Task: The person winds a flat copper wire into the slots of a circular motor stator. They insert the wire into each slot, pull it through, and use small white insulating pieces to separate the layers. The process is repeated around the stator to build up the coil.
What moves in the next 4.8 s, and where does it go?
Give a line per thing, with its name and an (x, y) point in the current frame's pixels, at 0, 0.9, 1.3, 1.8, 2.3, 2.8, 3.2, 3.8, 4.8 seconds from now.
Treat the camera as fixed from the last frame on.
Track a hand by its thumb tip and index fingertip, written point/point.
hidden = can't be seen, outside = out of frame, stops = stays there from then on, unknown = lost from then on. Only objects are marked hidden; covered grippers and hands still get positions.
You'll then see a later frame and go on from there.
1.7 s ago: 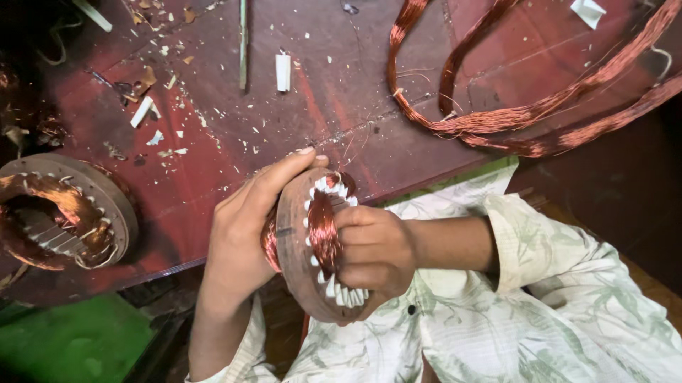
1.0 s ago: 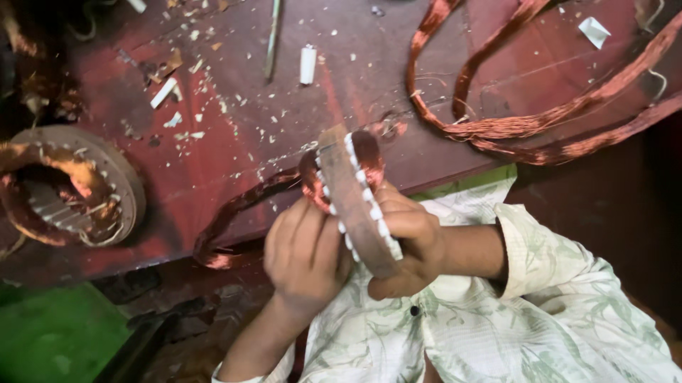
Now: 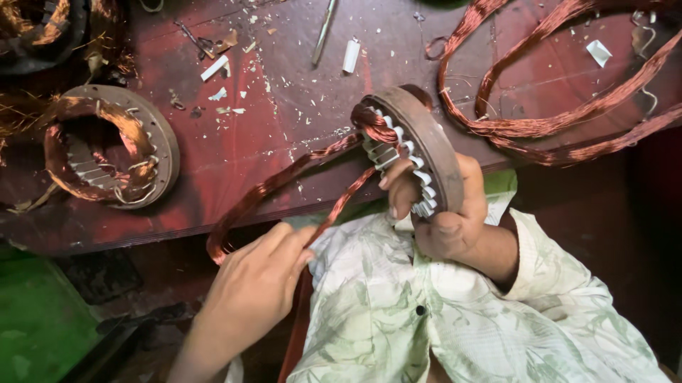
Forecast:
round stator with white slot liners: (411, 154) (380, 174) (387, 164) (379, 163) (368, 167) (362, 154) (349, 148) (338, 159) (363, 146)
copper wire coil: (304, 191) (348, 143) (346, 144) (342, 140) (382, 145) (393, 159) (379, 146) (386, 148) (387, 147)
left hand: (310, 256)/(312, 230) (362, 161)/(352, 148) (364, 156)/(353, 141) (338, 158)/(339, 142) (344, 163)/(344, 150) (344, 147)/(328, 134) (347, 139)/(330, 121) (345, 144)/(322, 121) (342, 152)/(330, 133)
right hand: (455, 227)/(431, 153) (391, 162)/(382, 150) (361, 193)/(363, 169) (375, 152)/(396, 134) (409, 148)/(391, 116) (410, 125)/(404, 113) (392, 130)/(395, 108) (397, 119)/(394, 84) (427, 144)/(440, 111)

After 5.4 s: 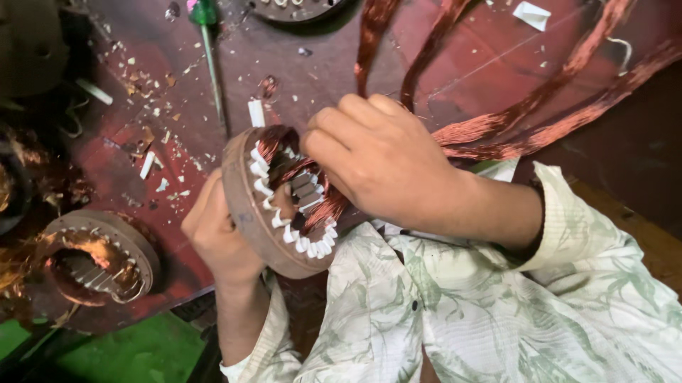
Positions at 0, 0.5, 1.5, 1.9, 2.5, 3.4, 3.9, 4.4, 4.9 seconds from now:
round stator with white slot liners: (279, 202) (280, 202) (279, 201) (289, 198) (284, 201) (286, 207) (287, 207) (287, 209) (292, 213)
copper wire coil: (314, 186) (309, 190) (312, 189) (310, 190) (310, 197) (311, 194) (311, 194) (311, 194) (311, 201)
left hand: (286, 177)/(254, 159) (285, 170)/(214, 136) (282, 171)/(218, 139) (304, 185)/(228, 141) (285, 174)/(221, 146) (295, 183)/(240, 145) (289, 182)/(243, 145) (291, 172)/(237, 158) (293, 191)/(248, 150)
right hand: (321, 163)/(311, 147) (311, 170)/(313, 155) (333, 180)/(313, 157) (316, 172)/(314, 156) (312, 165)/(318, 151) (306, 163)/(305, 154) (306, 168)/(307, 154) (323, 153)/(313, 143) (299, 180)/(303, 156)

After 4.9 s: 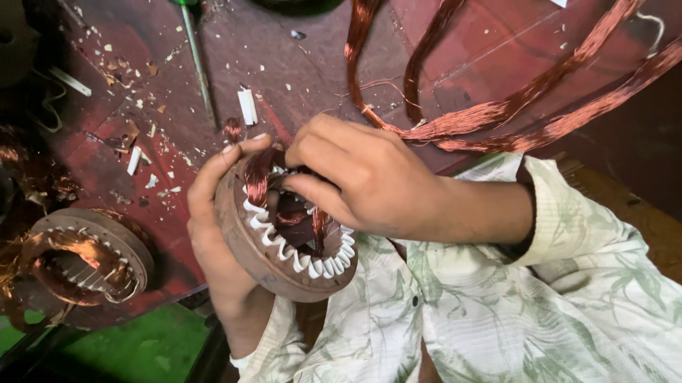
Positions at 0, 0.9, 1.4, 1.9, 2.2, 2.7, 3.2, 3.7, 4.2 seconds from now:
round stator with white slot liners: (286, 223) (286, 233) (281, 236) (278, 223) (274, 208) (293, 199) (297, 218) (301, 214) (300, 209)
copper wire coil: (306, 210) (296, 210) (297, 200) (301, 180) (302, 161) (244, 187) (245, 202) (250, 198) (250, 191)
left hand: (287, 197)/(235, 155) (282, 190)/(233, 158) (282, 197)/(235, 170) (265, 197)/(185, 169) (273, 237)/(247, 224) (293, 240)/(269, 213) (302, 247)/(284, 223) (308, 243)/(294, 229) (296, 240)/(280, 219)
right hand: (293, 188)/(296, 163) (294, 189)/(290, 162) (297, 167)/(314, 160) (331, 196)/(302, 186) (351, 206)/(300, 199) (357, 209)/(320, 199) (330, 230)/(305, 217) (327, 224)/(312, 221) (332, 222)/(308, 212)

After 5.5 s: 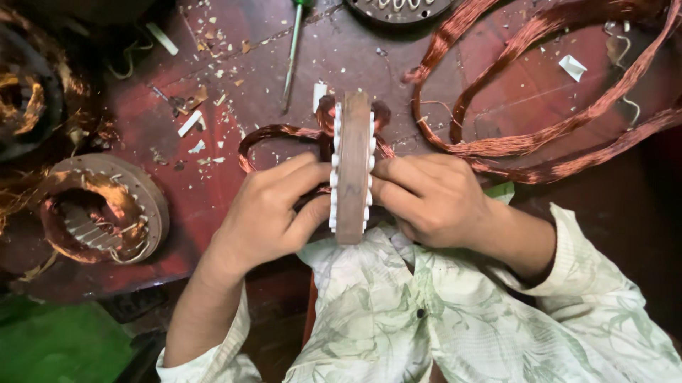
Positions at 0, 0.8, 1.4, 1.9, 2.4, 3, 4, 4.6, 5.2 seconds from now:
round stator with white slot liners: (352, 168) (332, 190) (337, 207) (338, 199) (335, 198) (336, 188) (330, 197) (329, 202) (334, 199)
copper wire coil: (314, 144) (301, 157) (310, 171) (311, 164) (307, 163) (303, 157) (295, 166) (291, 174) (296, 167)
left hand: (330, 201)/(333, 179) (330, 198)/(335, 173) (344, 206)/(338, 187) (339, 200)/(333, 182) (336, 199)/(331, 181) (319, 196)/(311, 182) (319, 206)/(310, 194) (324, 198)/(317, 177) (327, 203)/(318, 186)
right hand: (391, 202)/(371, 181) (366, 222)/(352, 197) (375, 217)/(377, 187) (399, 193)/(401, 183) (370, 190)/(377, 170) (378, 202)/(376, 177) (370, 193)/(370, 175) (374, 201)/(379, 185) (374, 189)/(377, 175)

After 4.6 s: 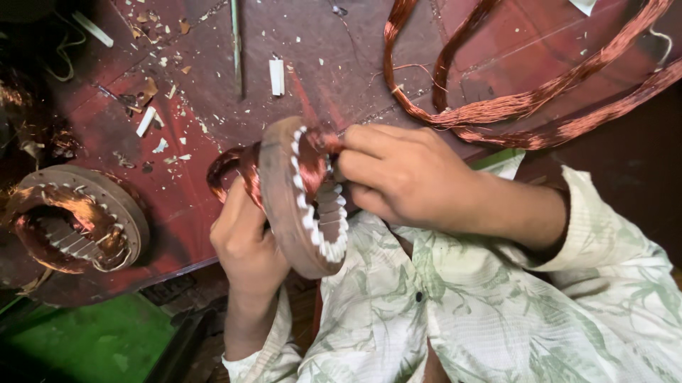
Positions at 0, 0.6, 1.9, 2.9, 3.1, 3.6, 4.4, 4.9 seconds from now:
round stator with white slot liners: (302, 198) (307, 193) (295, 179) (304, 186) (304, 184) (300, 194) (323, 159) (351, 156)
copper wire coil: (253, 170) (257, 162) (292, 133) (296, 142) (295, 142) (286, 158) (251, 168) (265, 180)
left hand: (297, 192)/(284, 170) (302, 195)/(289, 178) (297, 136)/(261, 86) (296, 147)/(255, 105) (300, 148)/(256, 106) (299, 199)/(269, 184) (298, 201)/(285, 179) (286, 246)/(271, 197)
right hand: (354, 190)/(356, 174) (351, 178)/(351, 163) (332, 130)/(334, 116) (323, 128)/(341, 123) (336, 135)/(321, 114) (352, 170)/(320, 126) (374, 187)/(355, 177) (358, 186)/(328, 169)

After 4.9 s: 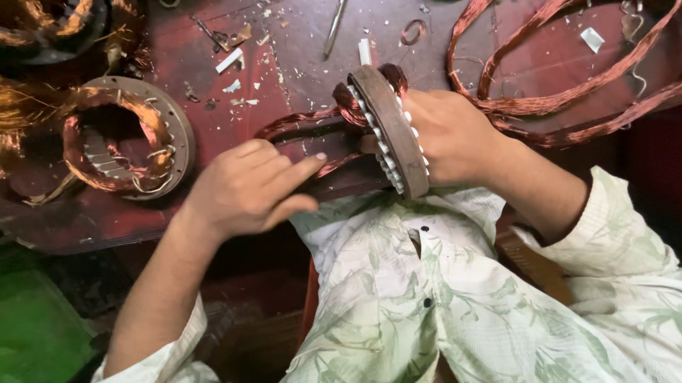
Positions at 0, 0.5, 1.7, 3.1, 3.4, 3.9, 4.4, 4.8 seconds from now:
round stator with white slot liners: (389, 133) (388, 133) (351, 113) (356, 135) (375, 138) (368, 144) (369, 155) (375, 139)
copper wire coil: (314, 138) (333, 133) (378, 76) (380, 108) (392, 111) (383, 115) (383, 126) (395, 117)
left hand: (315, 205)/(316, 154) (324, 147)/(230, 107) (370, 129)/(288, 19) (351, 123)/(343, 94) (380, 125)/(365, 53) (378, 140)/(360, 70) (382, 148)/(357, 88) (362, 114)/(324, 70)
right hand: (388, 163)/(369, 140) (378, 165)/(360, 133) (362, 139)/(340, 137) (396, 118)/(400, 99) (396, 124)/(403, 102) (390, 125)/(403, 104) (394, 132)/(408, 115) (405, 124)/(417, 100)

